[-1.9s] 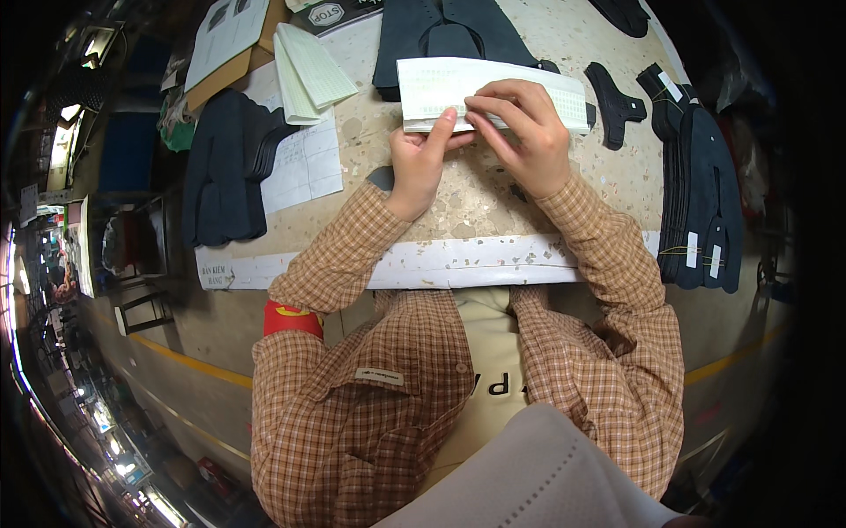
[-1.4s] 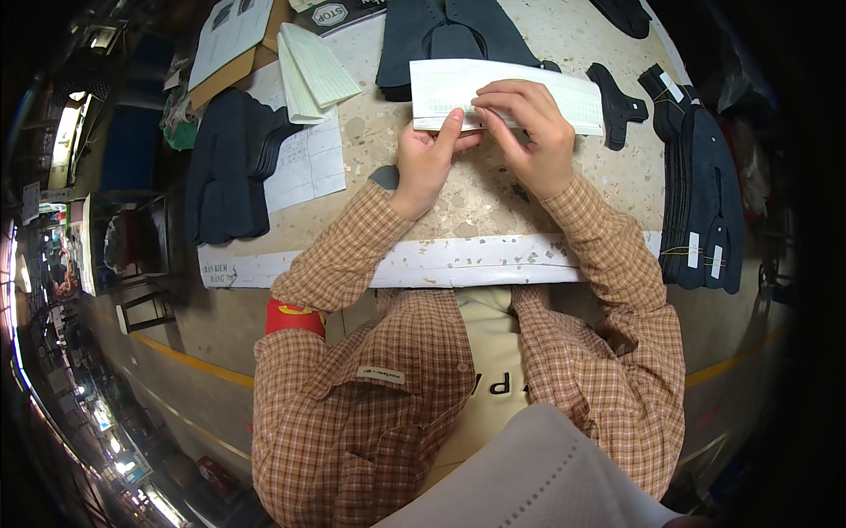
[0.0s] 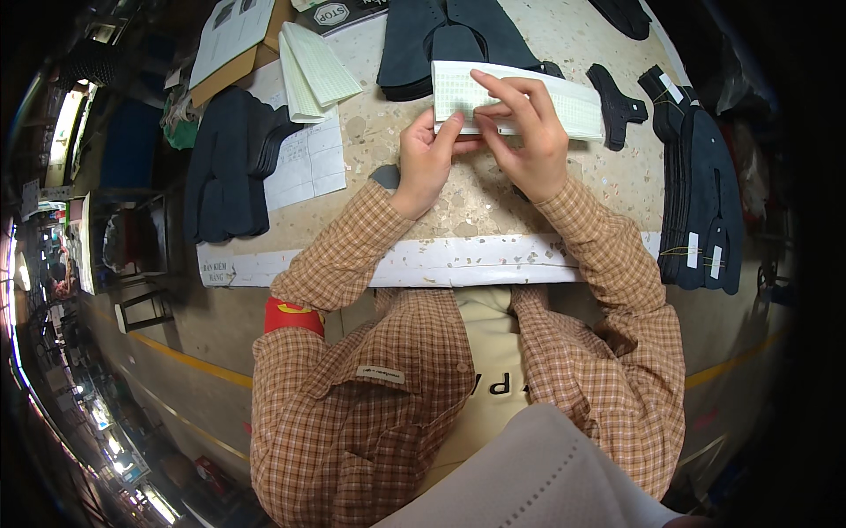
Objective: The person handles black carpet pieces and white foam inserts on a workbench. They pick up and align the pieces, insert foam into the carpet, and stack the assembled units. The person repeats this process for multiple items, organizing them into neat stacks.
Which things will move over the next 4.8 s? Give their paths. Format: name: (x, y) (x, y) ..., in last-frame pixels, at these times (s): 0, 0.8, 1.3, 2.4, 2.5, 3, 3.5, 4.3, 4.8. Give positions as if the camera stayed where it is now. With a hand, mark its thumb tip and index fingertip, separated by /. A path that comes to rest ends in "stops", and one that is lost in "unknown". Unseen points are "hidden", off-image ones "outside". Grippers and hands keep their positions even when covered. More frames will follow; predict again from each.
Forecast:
folded pale green sticker sheet: (516, 100) (525, 116) (498, 82) (437, 43) stops
black perforated Y-shaped piece: hidden (560, 86) hidden (566, 108) stops
left hand: (459, 115)/(470, 103) (468, 122)/(479, 113) (437, 97)/(448, 92) (546, 136)/(542, 82) (550, 133)/(547, 80) (563, 118)/(565, 96) (567, 113)/(573, 92) stops
right hand: (489, 116)/(476, 74) (483, 118)/(462, 79) (506, 99)/(512, 59) (596, 99)/(601, 96) (592, 101)/(598, 98) (583, 105)/(588, 105) (578, 111)/(581, 107) (595, 106)/(599, 71) (589, 110)/(590, 76)

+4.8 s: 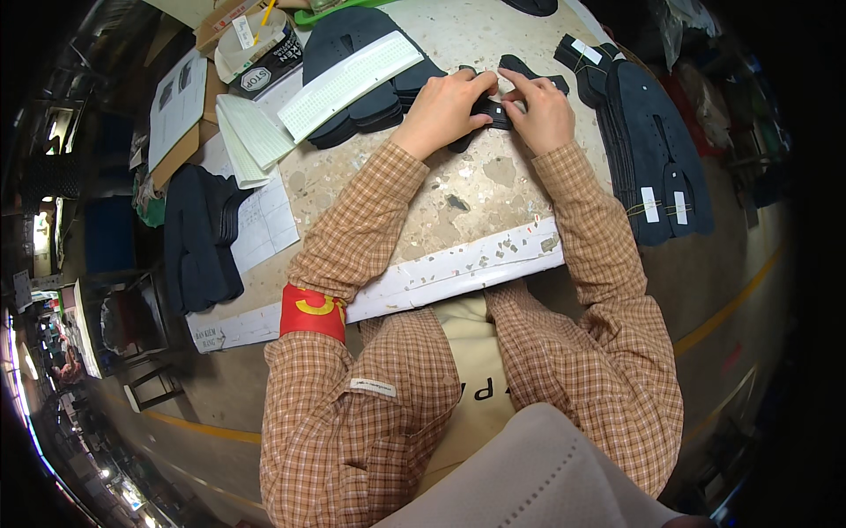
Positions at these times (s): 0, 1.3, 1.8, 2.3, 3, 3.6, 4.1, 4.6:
folded pale green sticker sheet: (349, 84) (349, 84) (349, 84) (349, 84) (349, 84) (351, 81) (324, 77) (369, 86)
black perforated Y-shaped piece: (484, 112) (484, 113) (486, 114) (486, 114) (477, 115) (466, 110) stops
left hand: (488, 114)/(490, 90) (483, 111)/(492, 93) (487, 120)/(495, 96) (486, 118)/(501, 94) (479, 112)/(486, 79) (284, 109)/(270, 105) (261, 111)/(258, 109) (291, 118)/(293, 110)
right hand: (512, 102)/(503, 69) (520, 97)/(511, 47) (509, 101)/(486, 51) (508, 107)/(484, 55) (501, 86)/(502, 78) (560, 54)/(558, 53) (520, 109)/(542, 66) (534, 101)/(546, 51)

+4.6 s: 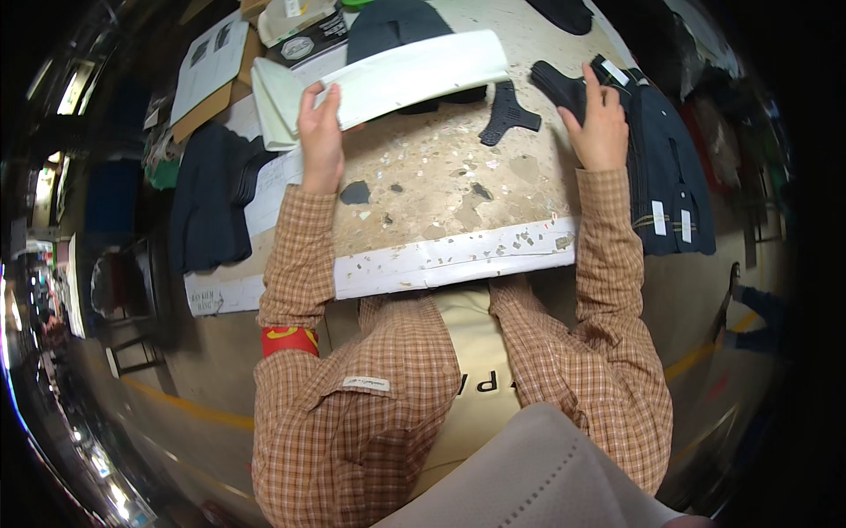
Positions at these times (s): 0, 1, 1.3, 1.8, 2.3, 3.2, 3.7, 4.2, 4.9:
folded pale green sticker sheet: (410, 71) (469, 112) (469, 111) (374, 57) stops
black perforated Y-shaped piece: (508, 114) (508, 114) (508, 114) (508, 114) (516, 115) (516, 115) (517, 115) (575, 69) (559, 89)
left hand: (332, 87)/(333, 81) (408, 120)/(421, 118) (409, 119)/(422, 117) (319, 88)/(321, 83) (512, 129)/(514, 113) (514, 129)/(514, 109) (515, 136)/(526, 90) (482, 132)/(486, 129) (485, 131)/(490, 127)
right hand: (562, 110)/(580, 66) (424, 119)/(424, 108) (426, 118)/(427, 111) (527, 83)/(530, 80) (528, 116)/(533, 115) (531, 115)/(534, 113) (530, 106)/(529, 107) (594, 58)/(591, 47) (551, 78)/(570, 71)

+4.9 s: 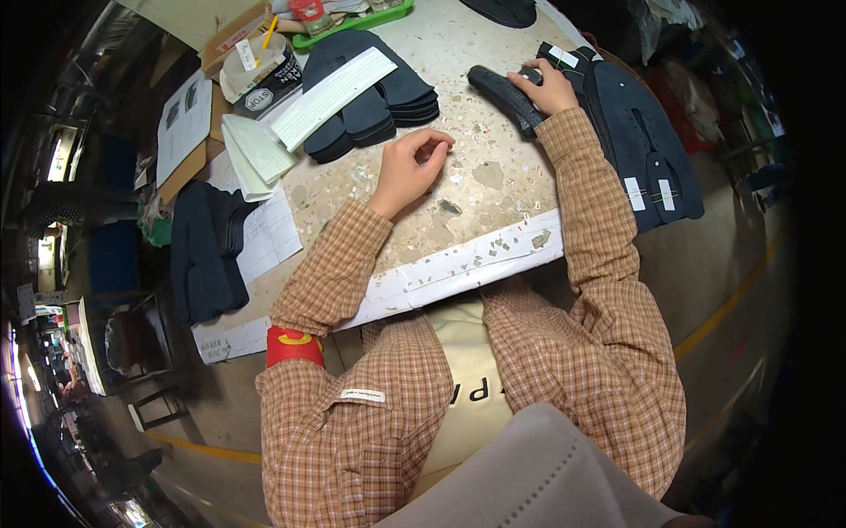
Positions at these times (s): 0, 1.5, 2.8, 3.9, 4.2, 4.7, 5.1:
folded pale green sticker sheet: (333, 96) (333, 96) (333, 96) (248, 27) (249, 49) stops
stack of black Y-shaped pieces: (509, 95) (506, 113) (425, 44) hidden hidden (415, 43) (415, 43)
left hand: (445, 147)/(450, 142) (506, 142)/(499, 110) (404, 157)/(412, 156) (404, 155)/(413, 155) (404, 158)/(410, 154) (341, 139)/(366, 143) (376, 97)/(377, 113)
right hand: (504, 78)/(522, 66) (509, 135)/(513, 111) (432, 27)/(442, 31) (309, 7)/(306, 10) (283, 19)/(279, 22) (403, 63)/(388, 59) (438, 72)/(425, 69)

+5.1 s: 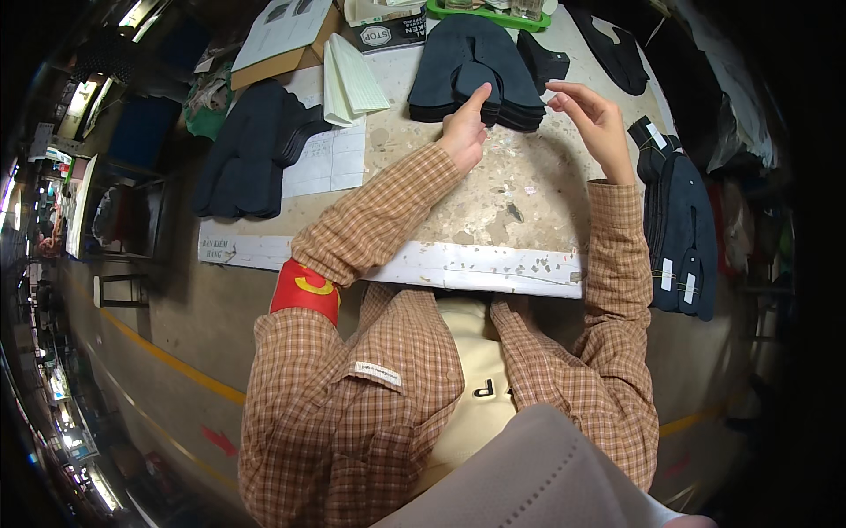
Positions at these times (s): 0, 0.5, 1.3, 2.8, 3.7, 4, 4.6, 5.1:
pale green sticker sheet with black marks: (360, 78) (360, 78) (360, 78) (360, 78) (345, 56) (473, 92) (467, 81) (467, 95)
stack of black oval pieces: (475, 87) (475, 120) (473, 146) (481, 146) stops
left hand: (489, 87)/(477, 101) (467, 137)/(458, 121) (475, 157)/(458, 124) outside (297, 47)/(290, 51) (402, 78)/(400, 80) (456, 90)/(467, 95) (482, 120)/(491, 118)
right hand: (559, 96)/(547, 86) (553, 117)/(540, 110) (484, 152)/(499, 108) (525, 140)/(518, 125) (575, 102)/(566, 90) (580, 79)/(587, 47) (539, 102)/(547, 81) (501, 123)/(501, 110)

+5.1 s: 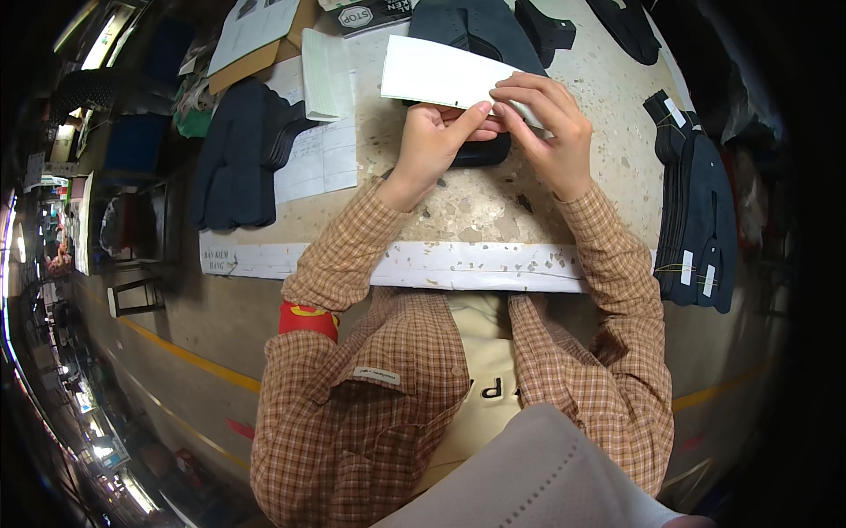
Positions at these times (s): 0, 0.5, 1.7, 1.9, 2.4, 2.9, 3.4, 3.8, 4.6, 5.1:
pale green sticker sheet with black marks: (463, 78) (479, 84) (485, 85) (496, 88) (487, 88) (500, 109) (476, 64) (436, 43) stops
left hand: (482, 105)/(493, 100) (486, 114)/(493, 109) (486, 115)/(493, 109) (479, 112)/(488, 113) (481, 113)/(495, 119) (488, 123)/(503, 125) (456, 81)/(477, 92) (474, 120)/(479, 96) (478, 147)/(484, 115) (478, 148)/(484, 115)
right hand: (504, 107)/(503, 92) (503, 114)/(506, 103) (506, 116)/(506, 77) (508, 116)/(516, 73) (504, 119)/(510, 77) (502, 122)/(498, 73) (537, 97)/(551, 52) (515, 122)/(517, 116) (503, 131)/(501, 125) (505, 130)/(487, 82)

